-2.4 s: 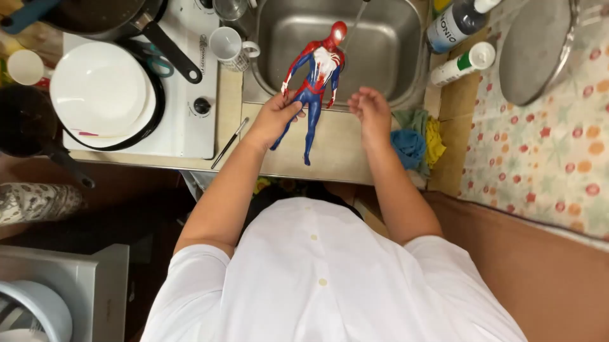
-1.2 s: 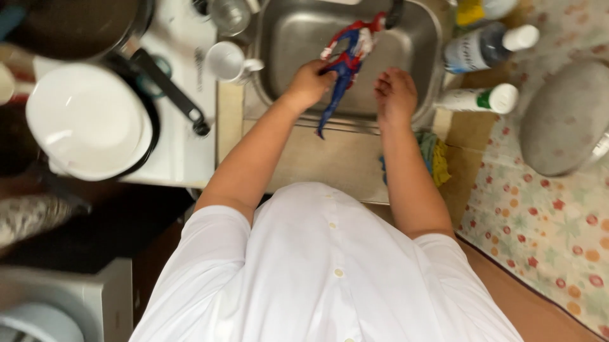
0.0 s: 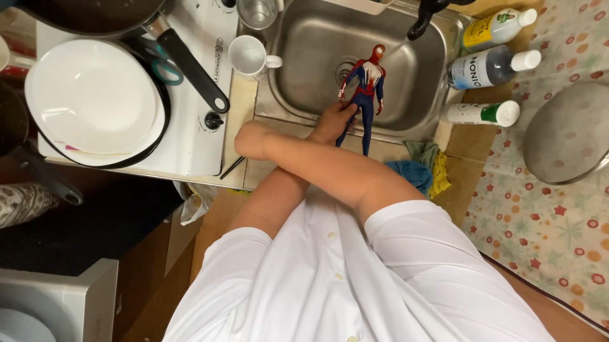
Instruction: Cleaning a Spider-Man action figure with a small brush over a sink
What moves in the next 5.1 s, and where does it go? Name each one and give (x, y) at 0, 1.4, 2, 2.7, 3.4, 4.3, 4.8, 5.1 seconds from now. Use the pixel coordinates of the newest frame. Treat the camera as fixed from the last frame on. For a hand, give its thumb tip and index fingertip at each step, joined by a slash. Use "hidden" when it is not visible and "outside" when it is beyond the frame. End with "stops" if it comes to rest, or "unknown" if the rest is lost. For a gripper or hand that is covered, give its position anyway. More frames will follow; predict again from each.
Spider-Man action figure: (365, 91) (357, 68) (356, 65) (358, 65) (360, 65) stops
small black-handled brush: (234, 166) (420, 70) (414, 69) (413, 68) (419, 67) (413, 71) (420, 67) (417, 68)
left hand: (354, 105)/(358, 108) (348, 73)/(347, 76) (346, 71)/(347, 71) stops
right hand: (251, 144)/(254, 152) (386, 67)/(383, 64) (381, 69)/(375, 66) (381, 68)/(377, 63) (390, 62)/(386, 57) (382, 69)/(379, 65) (388, 63)/(388, 58) (384, 67)/(381, 63)

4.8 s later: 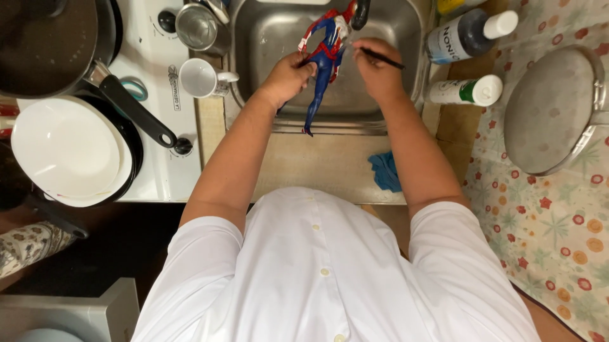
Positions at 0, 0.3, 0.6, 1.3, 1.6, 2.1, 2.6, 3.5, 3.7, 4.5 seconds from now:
right hand: (355, 50)/(353, 45) (352, 55)/(347, 52) (358, 48)/(353, 43) (354, 53)/(346, 50) (353, 50)/(347, 45) (350, 58)/(343, 56) (359, 43)/(354, 40) (355, 50)/(349, 48) (355, 50)/(348, 48) (358, 46)/(356, 42)

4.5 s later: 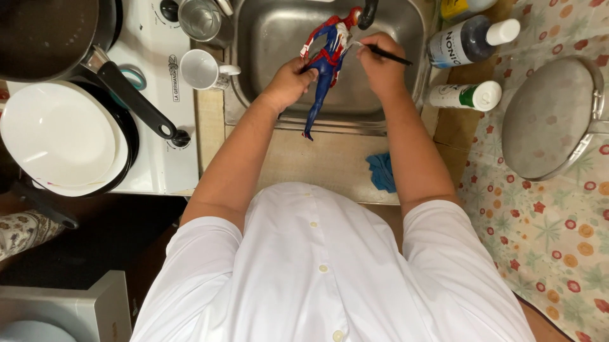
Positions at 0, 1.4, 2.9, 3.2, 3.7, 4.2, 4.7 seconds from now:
small black-handled brush: (383, 52) (376, 61) (391, 77) (373, 84) (365, 86) (362, 84) (379, 73)
left hand: (316, 70)/(319, 70) (318, 68)/(322, 67) (315, 81)/(318, 76) (324, 82)/(324, 71) (327, 82)/(327, 75) (326, 81)/(322, 77) (323, 79)/(321, 76)
right hand: (361, 47)/(359, 43) (352, 59)/(349, 57) (374, 66)/(375, 57) (354, 70)/(353, 63) (351, 70)/(347, 65) (349, 68)/(345, 64) (359, 64)/(356, 54)

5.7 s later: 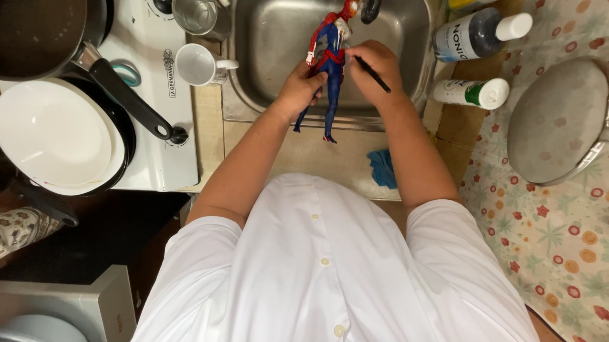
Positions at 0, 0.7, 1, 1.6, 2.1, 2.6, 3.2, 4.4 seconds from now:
small black-handled brush: (368, 70) (366, 73) (395, 54) (381, 44) (383, 40) (389, 39) (386, 37) (377, 54)
right hand: (352, 56)/(346, 54) (346, 63)/(341, 60) (369, 46)/(370, 37) (353, 46)/(354, 52) (353, 45)/(353, 48) (362, 39)/(361, 42) (357, 39)/(357, 41) (353, 48)/(351, 43)

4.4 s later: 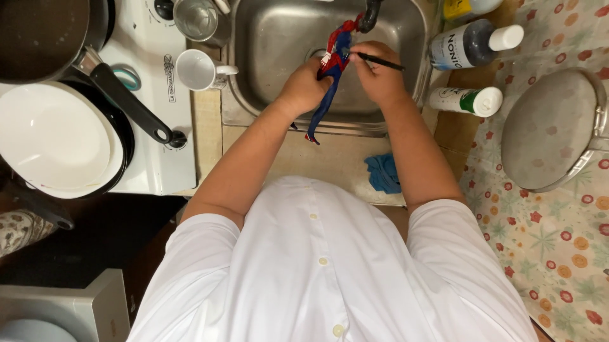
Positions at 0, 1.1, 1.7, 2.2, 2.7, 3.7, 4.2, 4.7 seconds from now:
small black-handled brush: (376, 60) (381, 52) (386, 50) (384, 46) (384, 50) (398, 49) (375, 68) (378, 66)
left hand: (330, 77)/(331, 72) (331, 68)/(331, 64) (335, 71)/(334, 64) (332, 69)/(334, 57) (332, 70)/(333, 57) (330, 70)/(330, 58) stops
right hand: (352, 53)/(350, 49) (357, 49)/(353, 49) (358, 45)/(356, 43) (357, 46)/(354, 48) (357, 43)/(356, 40) (370, 42)/(368, 37) (354, 58)/(350, 53) (358, 55)/(354, 50)

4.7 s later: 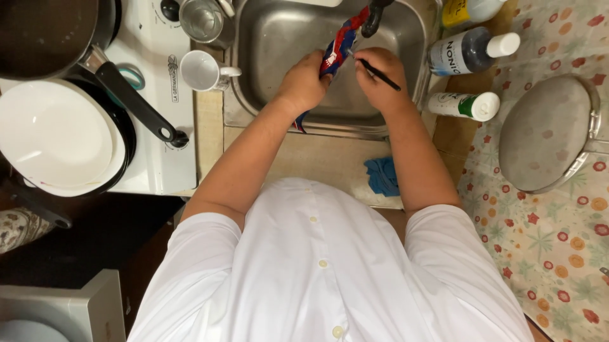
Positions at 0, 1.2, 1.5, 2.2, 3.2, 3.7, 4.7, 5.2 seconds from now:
small black-handled brush: (377, 72) (376, 71) (384, 63) (376, 73) (412, 75) (371, 61) (364, 53) (368, 54)
right hand: (358, 61)/(354, 56) (357, 63)/(354, 57) (364, 52)/(361, 47) (356, 65)/(350, 60) (395, 54)/(390, 45) (355, 48)/(369, 35) (353, 35)/(367, 21) (356, 44)/(370, 37)

